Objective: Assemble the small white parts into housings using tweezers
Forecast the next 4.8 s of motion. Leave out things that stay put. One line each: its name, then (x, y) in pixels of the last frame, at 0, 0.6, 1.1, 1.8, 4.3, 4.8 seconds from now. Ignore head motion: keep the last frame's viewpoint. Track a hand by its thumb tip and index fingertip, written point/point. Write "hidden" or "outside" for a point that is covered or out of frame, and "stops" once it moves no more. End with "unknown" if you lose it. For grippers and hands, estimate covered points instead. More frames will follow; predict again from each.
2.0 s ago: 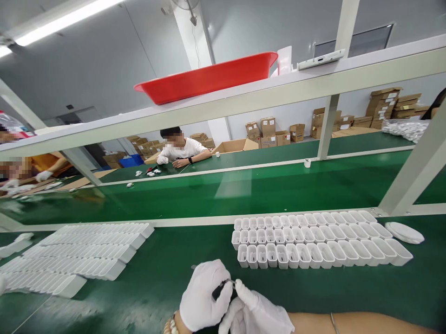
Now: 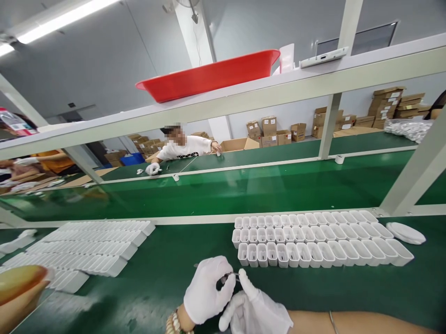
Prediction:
metal tweezers: (233, 276) (236, 283) (235, 285) (231, 284) (227, 264) (228, 264)
left hand: (229, 271)/(227, 281) (232, 282)/(227, 291) (234, 284)/(227, 290) (232, 286)/(232, 289) unknown
right hand: (243, 262)/(224, 330) (236, 270)/(238, 313) (234, 275)/(240, 319) (236, 278)/(238, 320) (228, 294)/(223, 331) (227, 295)/(225, 329)

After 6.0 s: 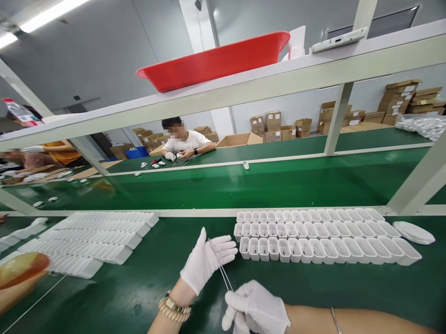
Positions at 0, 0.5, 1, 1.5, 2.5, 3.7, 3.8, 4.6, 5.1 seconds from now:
metal tweezers: (221, 266) (225, 262) (226, 263) (227, 266) (221, 268) (225, 264) (225, 262) (223, 269) (230, 264)
right hand: (228, 290)/(227, 329) (228, 291)/(222, 330) (229, 287)/(225, 328) (220, 302)/outside (217, 308)/outside (222, 302)/(221, 322) (225, 286)/(223, 317) (218, 304)/(218, 333) (223, 299)/(217, 331)

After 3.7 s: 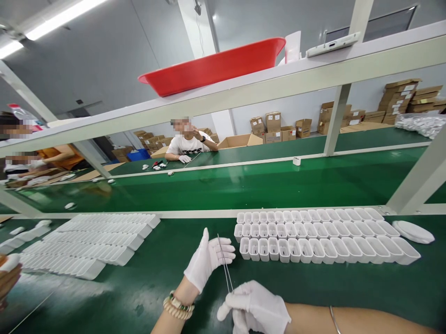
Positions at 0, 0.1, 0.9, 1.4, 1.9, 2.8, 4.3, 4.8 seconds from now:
metal tweezers: (225, 264) (225, 262) (223, 269) (230, 264) (227, 266) (225, 277) (228, 271) (230, 268)
right hand: (223, 301)/(222, 321) (225, 286)/(223, 317) (219, 303)/(219, 333) (224, 298)/(217, 331) (223, 298)/outside (216, 311)/outside (217, 318)/outside (226, 307)/(223, 315)

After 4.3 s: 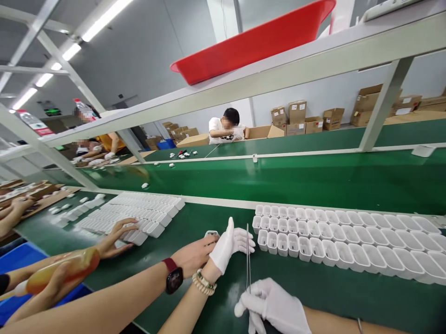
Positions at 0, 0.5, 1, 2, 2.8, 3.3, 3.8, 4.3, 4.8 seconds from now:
metal tweezers: (248, 260) (249, 258) (219, 291) (226, 293) hidden hidden hidden hidden hidden
white housing with insert: (212, 235) (212, 235) (215, 238) (231, 232) (287, 213) (304, 203) (321, 195) stops
white housing with insert: hidden (211, 246) (213, 247) (220, 241) (270, 215) (289, 206) (311, 195) stops
right hand: (237, 301)/(239, 320) (246, 292)/(241, 298) (252, 284)/(241, 287) (251, 296)/(249, 292) (242, 292)/(244, 284) unknown

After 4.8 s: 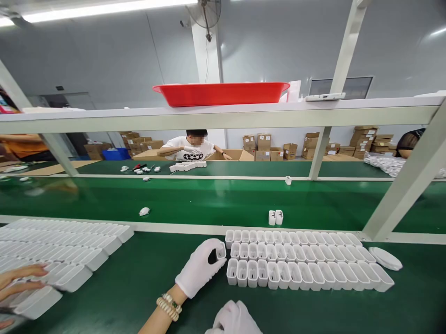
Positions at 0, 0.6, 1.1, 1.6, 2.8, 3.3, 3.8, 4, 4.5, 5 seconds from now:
white plastic housing: (220, 251) (216, 249) (215, 249) (215, 246) hidden (184, 255) (205, 242) (206, 237) (215, 257) (216, 258)
small white insert part: (144, 212) (144, 212) (144, 212) (144, 212) (144, 212) (154, 216) (164, 221) (159, 238) (188, 280) (203, 266)
left hand: (221, 256)/(221, 254) (217, 253)/(217, 237) stops
right hand: (213, 331)/outside (212, 330)/outside outside outside unknown

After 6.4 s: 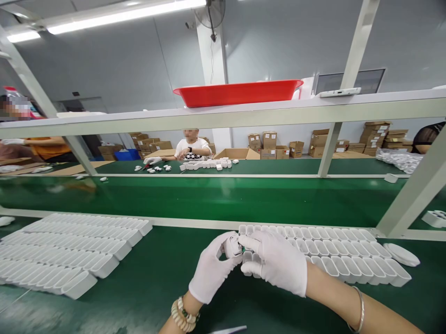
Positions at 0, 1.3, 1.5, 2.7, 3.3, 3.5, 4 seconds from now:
white plastic housing: (231, 247) (236, 255) (236, 256) (238, 258) (241, 266) (241, 265) (239, 259)
small white insert part: (236, 245) (238, 255) (237, 257) (238, 257) (240, 267) (240, 266) (238, 260)
left hand: (243, 253)/(236, 234) (241, 259)/(240, 240) (243, 262)/(241, 240) (240, 268)/(244, 246) (252, 276)/(251, 252) (252, 278)/(251, 251) (250, 273)/(247, 247)
right hand: (245, 265)/(242, 255) (245, 271)/(244, 264) (243, 274)/(242, 265) (240, 276)/(240, 263) (246, 275)/(242, 264) (244, 280)/(241, 266) (244, 280)/(243, 268)

